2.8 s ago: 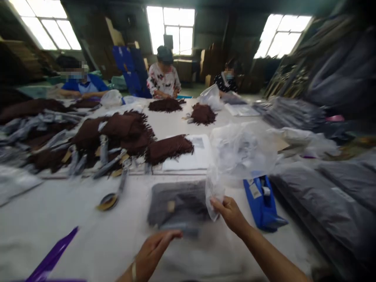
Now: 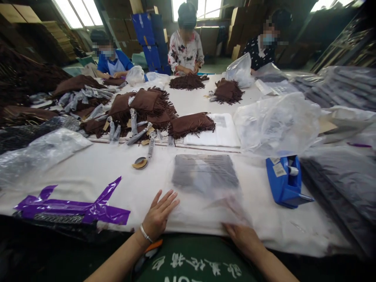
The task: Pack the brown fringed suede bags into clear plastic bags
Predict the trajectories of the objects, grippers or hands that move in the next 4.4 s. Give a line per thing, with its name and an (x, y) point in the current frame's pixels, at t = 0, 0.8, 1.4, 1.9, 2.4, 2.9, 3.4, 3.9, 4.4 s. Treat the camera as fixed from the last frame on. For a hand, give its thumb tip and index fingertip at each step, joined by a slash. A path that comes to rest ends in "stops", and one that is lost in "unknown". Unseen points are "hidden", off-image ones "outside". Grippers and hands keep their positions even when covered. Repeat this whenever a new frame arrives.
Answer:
brown fringed suede bag: (205, 174) (205, 174) (206, 190) stops
left hand: (166, 212)/(182, 202) (159, 230)/(179, 210) (168, 187)/(165, 190) (202, 191)/(197, 190) (200, 186)/(196, 188) (201, 186)/(196, 188) (199, 186)/(196, 189) (196, 186)/(194, 189) (196, 184)/(194, 188)

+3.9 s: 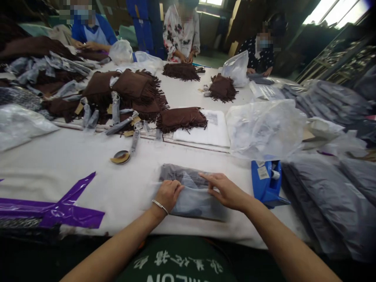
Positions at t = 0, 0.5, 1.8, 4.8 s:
brown fringed suede bag: (192, 192) (193, 189) (184, 194) hidden
brown fringed suede bag: (134, 85) (134, 85) (134, 85) (139, 97)
left hand: (183, 187)/(180, 190) (183, 185)/(180, 189) (161, 185)/(158, 188) (144, 108)/(143, 104)
right hand: (212, 192)/(204, 174) (209, 180)/(203, 161) (169, 176)/(175, 169) unknown

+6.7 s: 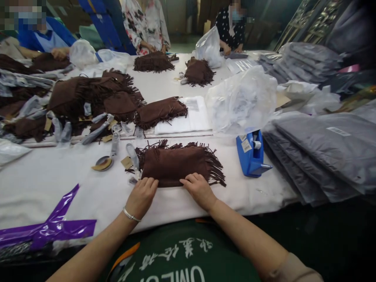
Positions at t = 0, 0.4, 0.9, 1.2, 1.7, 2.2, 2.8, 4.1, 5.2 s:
brown fringed suede bag: (175, 164) (176, 166) (179, 165) (179, 163) (181, 167) (179, 172) (185, 183) stops
left hand: (153, 188)/(158, 184) (187, 197)/(190, 192) (218, 183)/(216, 184) (217, 179)/(215, 180) (218, 200)/(219, 194) (149, 197)/(152, 194) (140, 176)/(136, 182) (135, 204)/(141, 202) (162, 181)/(157, 165)
right hand: (185, 186)/(180, 181) (223, 186)/(220, 179) (227, 183)/(223, 183) (226, 179)/(222, 176) (227, 180)/(226, 177) (179, 189)/(172, 184) (162, 211)/(157, 204) (167, 209)/(152, 201) (169, 212)/(158, 208)

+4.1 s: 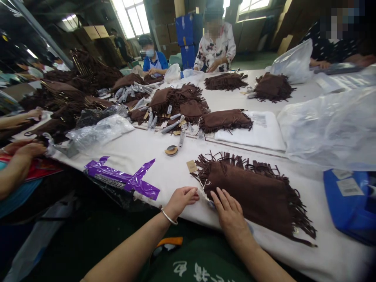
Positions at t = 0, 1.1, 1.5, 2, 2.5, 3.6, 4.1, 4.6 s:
brown fringed suede bag: (251, 196) (254, 194) (253, 188) (259, 188) (264, 199) (247, 191) (243, 183) (240, 188)
left hand: (197, 188)/(198, 190) (227, 180)/(222, 164) (255, 216)/(267, 197) (268, 213)/(290, 210) (262, 228)/(292, 229) (222, 152)/(224, 161) (240, 151)/(245, 161) (243, 214)/(252, 207)
right hand: (222, 209)/(210, 194) (222, 213)/(213, 203) (280, 227)/(273, 210) (342, 247)/(296, 227) (365, 215)/(319, 190) (277, 172)/(265, 176) (255, 155)/(248, 164) (258, 215)/(247, 195)

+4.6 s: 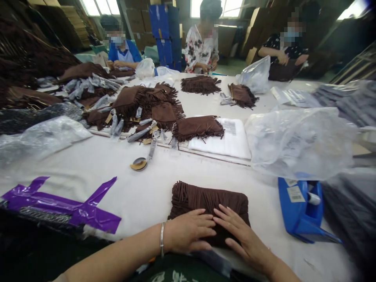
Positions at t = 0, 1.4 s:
left hand: (212, 251)/(221, 238) (200, 154)/(205, 146)
right hand: (227, 243)/(216, 220) (203, 212)/(199, 198)

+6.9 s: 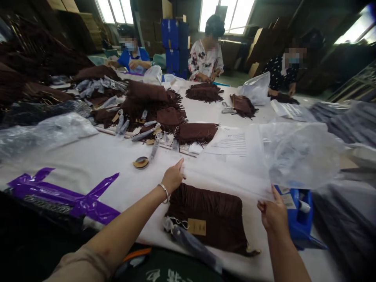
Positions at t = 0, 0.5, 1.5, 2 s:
brown fringed suede bag: (207, 218) (207, 218) (207, 218) (211, 245)
clear plastic bag: (232, 161) (222, 177) (208, 206) (215, 223)
left hand: (183, 170)/(183, 160) (192, 173)/(192, 175) (164, 221)/(171, 217) (161, 221)/(164, 208)
right hand: (260, 195)/(268, 183) (246, 204)/(238, 198) (249, 244)/(243, 240) (270, 275)/(265, 267)

